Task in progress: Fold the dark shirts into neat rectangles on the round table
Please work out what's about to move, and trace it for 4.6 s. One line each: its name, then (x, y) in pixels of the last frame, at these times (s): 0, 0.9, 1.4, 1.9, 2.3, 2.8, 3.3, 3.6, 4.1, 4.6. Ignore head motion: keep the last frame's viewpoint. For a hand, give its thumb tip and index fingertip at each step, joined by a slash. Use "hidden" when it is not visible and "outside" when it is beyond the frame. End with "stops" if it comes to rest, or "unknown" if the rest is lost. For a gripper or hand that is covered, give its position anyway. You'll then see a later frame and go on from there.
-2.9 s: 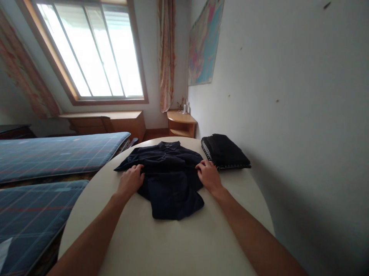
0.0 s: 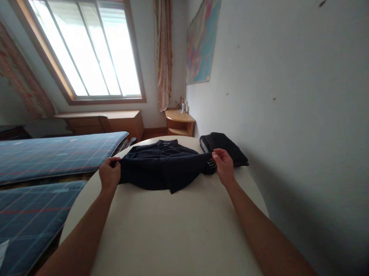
dark navy collared shirt: (164, 166) (159, 165) (160, 163) (163, 170) (165, 181) (164, 192) (166, 196) (166, 198) (162, 194) (157, 194)
left hand: (119, 163)/(120, 159) (176, 181)/(182, 172) (168, 176)/(174, 169) (180, 201)/(190, 189) (182, 208)/(190, 198) (198, 255)/(207, 225) (152, 173)/(151, 164) (150, 168)/(146, 166) (148, 161)/(144, 155) (157, 163)/(157, 155)
right hand: (212, 153)/(213, 151) (200, 163)/(196, 155) (191, 172)/(191, 161) (218, 160)/(215, 171) (196, 165)/(193, 168) (189, 188)/(186, 173) (189, 211)/(183, 184) (186, 195)/(188, 187) (181, 170)/(183, 158) (184, 179)/(185, 170)

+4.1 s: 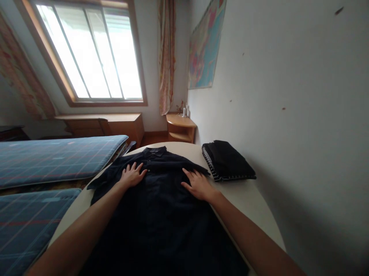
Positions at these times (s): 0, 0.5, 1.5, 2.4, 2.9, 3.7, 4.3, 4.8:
dark navy collared shirt: (160, 209) (155, 210) (150, 217) (148, 219) (150, 217) (150, 214) stops
left hand: (146, 170)/(142, 163) (156, 174)/(156, 164) (168, 189)/(166, 176) (168, 195)/(176, 182) (160, 176)/(163, 168) (164, 180)/(164, 171) (160, 177)/(161, 170) (162, 178)/(161, 171)
right hand: (182, 183)/(184, 169) (185, 194)/(186, 182) (200, 177)/(203, 178) (201, 167)/(196, 151) (174, 198)/(162, 185) (169, 173)/(175, 164) (166, 167)/(171, 160) (166, 182)/(174, 172)

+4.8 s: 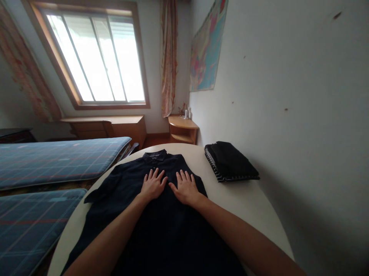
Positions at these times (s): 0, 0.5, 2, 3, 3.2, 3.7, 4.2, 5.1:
dark navy collared shirt: (156, 212) (159, 212) (155, 212) (154, 214) (152, 213) (149, 214) (148, 215) (162, 211)
left hand: (166, 179)/(164, 172) (171, 174)/(167, 163) (173, 174)/(176, 173) (168, 175)/(171, 174) (162, 173)/(165, 172) (162, 178)/(164, 174) (161, 179)/(164, 172) (176, 180)/(177, 172)
right hand: (170, 182)/(178, 172) (186, 175)/(187, 169) (181, 198)/(178, 184) (183, 206)/(187, 208) (170, 210)/(172, 211) (167, 240)/(173, 235) (168, 250)/(162, 237) (180, 169)/(179, 167)

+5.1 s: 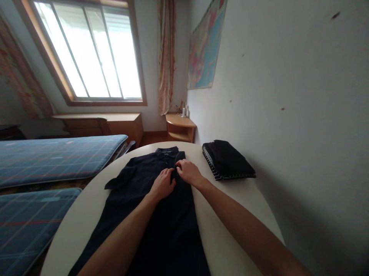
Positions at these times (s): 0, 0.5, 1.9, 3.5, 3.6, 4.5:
dark navy collared shirt: (159, 210) (157, 205) (158, 208) (181, 215) (181, 216) (174, 213)
left hand: (173, 179)/(175, 170) (173, 178)/(171, 179) (170, 171)/(171, 164) (199, 192)/(196, 179) (191, 188)/(190, 179) (142, 171)/(144, 167)
right hand: (178, 167)/(177, 166) (175, 159)/(179, 157) (176, 183)/(174, 179) (191, 176)/(191, 173) (189, 173)/(190, 170) (188, 176)/(189, 171)

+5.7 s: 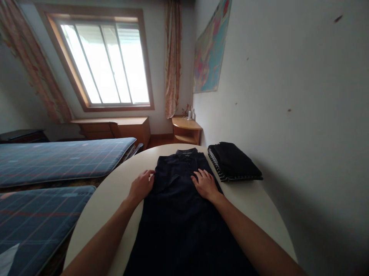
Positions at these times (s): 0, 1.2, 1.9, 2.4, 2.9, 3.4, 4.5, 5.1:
dark navy collared shirt: (182, 210) (181, 204) (182, 205) (182, 203) (183, 204) (193, 203) (189, 205) (192, 204)
left hand: (153, 176)/(156, 173) (147, 184)/(151, 181) (150, 185)/(149, 187) (155, 183)/(154, 179) (160, 182)/(159, 183) (186, 178)/(184, 177) (185, 177)/(183, 168) (178, 222)/(191, 227)
right hand: (193, 177)/(195, 173) (155, 169)/(159, 162) (153, 171)/(159, 165) (154, 174)/(158, 165) (163, 168)/(164, 156) (182, 161)/(178, 154) (187, 185)/(189, 175) (190, 181)/(186, 173)

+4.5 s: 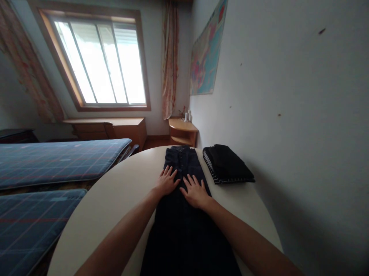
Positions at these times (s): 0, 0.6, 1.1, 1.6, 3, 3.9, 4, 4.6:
dark navy collared shirt: (182, 209) (185, 208) (187, 208) (187, 207) (187, 204) (185, 193) stops
left hand: (179, 180)/(177, 170) (170, 226)/(183, 231) (175, 235)/(184, 234) (191, 241)/(193, 245) (202, 269)/(215, 249) (181, 235)/(182, 205) (181, 236)/(183, 206) (182, 229)/(182, 204)
right hand: (180, 188)/(183, 178) (184, 184)/(180, 175) (186, 184)/(178, 178) (186, 184)/(180, 181) (182, 175)/(181, 174) (157, 170)/(163, 161) (156, 168)/(162, 160) (168, 168)/(170, 162)

